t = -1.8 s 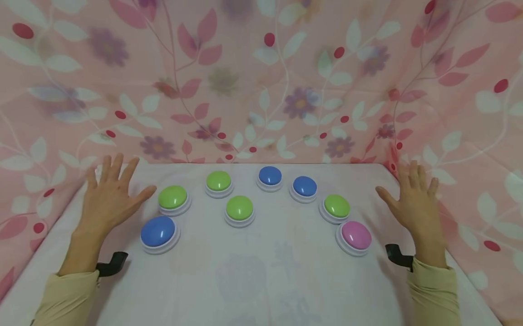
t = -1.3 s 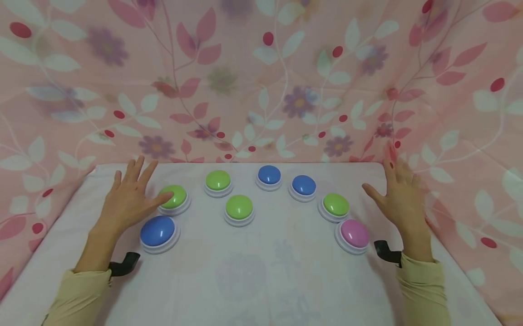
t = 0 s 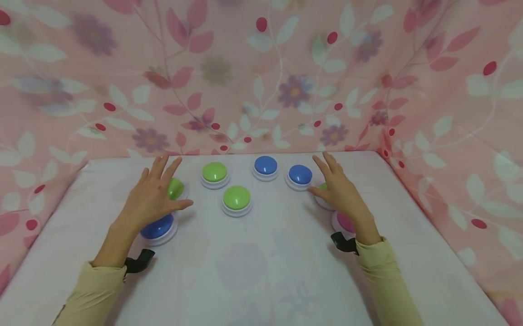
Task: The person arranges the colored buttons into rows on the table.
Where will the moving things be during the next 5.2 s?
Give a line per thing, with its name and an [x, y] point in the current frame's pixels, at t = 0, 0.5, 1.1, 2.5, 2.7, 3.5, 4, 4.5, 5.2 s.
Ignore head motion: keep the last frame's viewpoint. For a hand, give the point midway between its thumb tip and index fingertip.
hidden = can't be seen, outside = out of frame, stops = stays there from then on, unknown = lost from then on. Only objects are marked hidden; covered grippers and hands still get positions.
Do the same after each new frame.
green button with white base: [237, 200] [237, 200] [237, 200] [237, 200] [237, 200] [237, 201] [233, 202] [219, 205] [213, 206]
left hand: [182, 182] [191, 182] [208, 187] [234, 199] [234, 201] [235, 202] [230, 203] [217, 205] [210, 207]
right hand: [311, 174] [287, 179] [263, 184] [243, 207] [243, 207] [242, 206] [236, 207] [222, 210] [217, 212]

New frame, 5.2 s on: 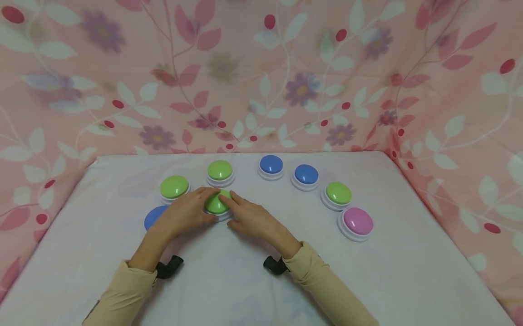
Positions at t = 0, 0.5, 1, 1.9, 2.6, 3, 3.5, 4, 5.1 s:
blue button with white base: [157, 220] [157, 220] [157, 220] [157, 220] [161, 222] [161, 222] [161, 222] [157, 212] [194, 183]
left hand: [215, 205] [215, 206] [212, 199] [161, 207] [163, 224] [162, 223] [162, 223] [156, 213] [192, 185]
right hand: [222, 211] [222, 211] [220, 209] [167, 217] [161, 227] [161, 227] [162, 228] [159, 220] [194, 191]

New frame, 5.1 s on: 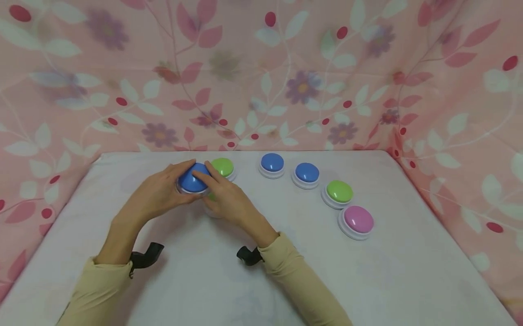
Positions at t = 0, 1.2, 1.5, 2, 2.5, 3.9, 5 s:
blue button with white base: [195, 179] [258, 191] [258, 193] [258, 199] stops
left hand: [193, 182] [257, 192] [258, 194] [257, 200] [257, 200] [248, 191] [178, 186]
right hand: [195, 188] [258, 197] [259, 197] [258, 201] [258, 202] [251, 196] [184, 191]

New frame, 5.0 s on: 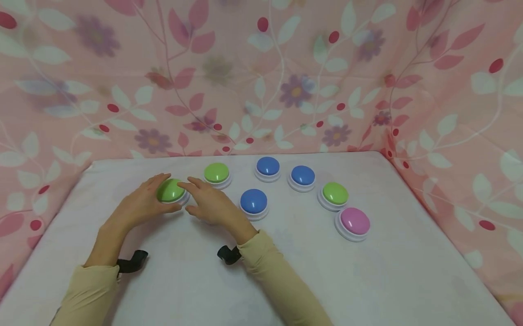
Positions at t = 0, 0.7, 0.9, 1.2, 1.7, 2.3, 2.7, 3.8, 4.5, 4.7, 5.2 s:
green button with white base: [172, 192] [171, 192] [171, 192] [171, 192] [170, 192] [168, 186] [170, 181] [235, 170] [279, 186] [287, 191] [290, 199]
left hand: [172, 192] [168, 193] [167, 192] [168, 192] [167, 192] [164, 188] [165, 182] [231, 172] [274, 189] [282, 195] [286, 203]
right hand: [179, 197] [174, 203] [174, 204] [174, 204] [175, 203] [173, 197] [174, 189] [238, 178] [282, 192] [290, 198] [294, 204]

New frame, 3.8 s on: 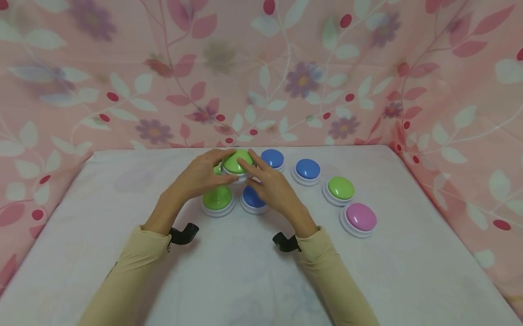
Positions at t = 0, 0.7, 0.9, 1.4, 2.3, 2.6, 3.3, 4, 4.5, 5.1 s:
green button with white base: [238, 165] [283, 181] [291, 187] [294, 195] stops
left hand: [234, 166] [278, 184] [286, 191] [290, 198] [288, 201] [288, 201] [307, 193] [339, 190] [334, 193] [334, 192]
right hand: [241, 172] [286, 187] [295, 194] [299, 200] [296, 202] [296, 202] [317, 188] [339, 186] stops

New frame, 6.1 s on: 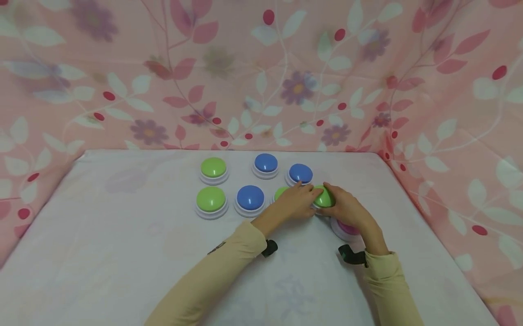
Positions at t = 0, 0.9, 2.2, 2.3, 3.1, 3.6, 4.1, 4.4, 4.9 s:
blue button with white base: [300, 175] [300, 175] [300, 175] [302, 175] [302, 176] [301, 170] [296, 158] [282, 163] [253, 184]
left hand: [318, 201] [317, 203] [305, 172] [302, 172] [299, 175] [297, 170] [293, 160] [277, 166] [247, 190]
right hand: [320, 197] [319, 199] [304, 171] [303, 173] [302, 174] [301, 169] [298, 159] [285, 164] [257, 186]

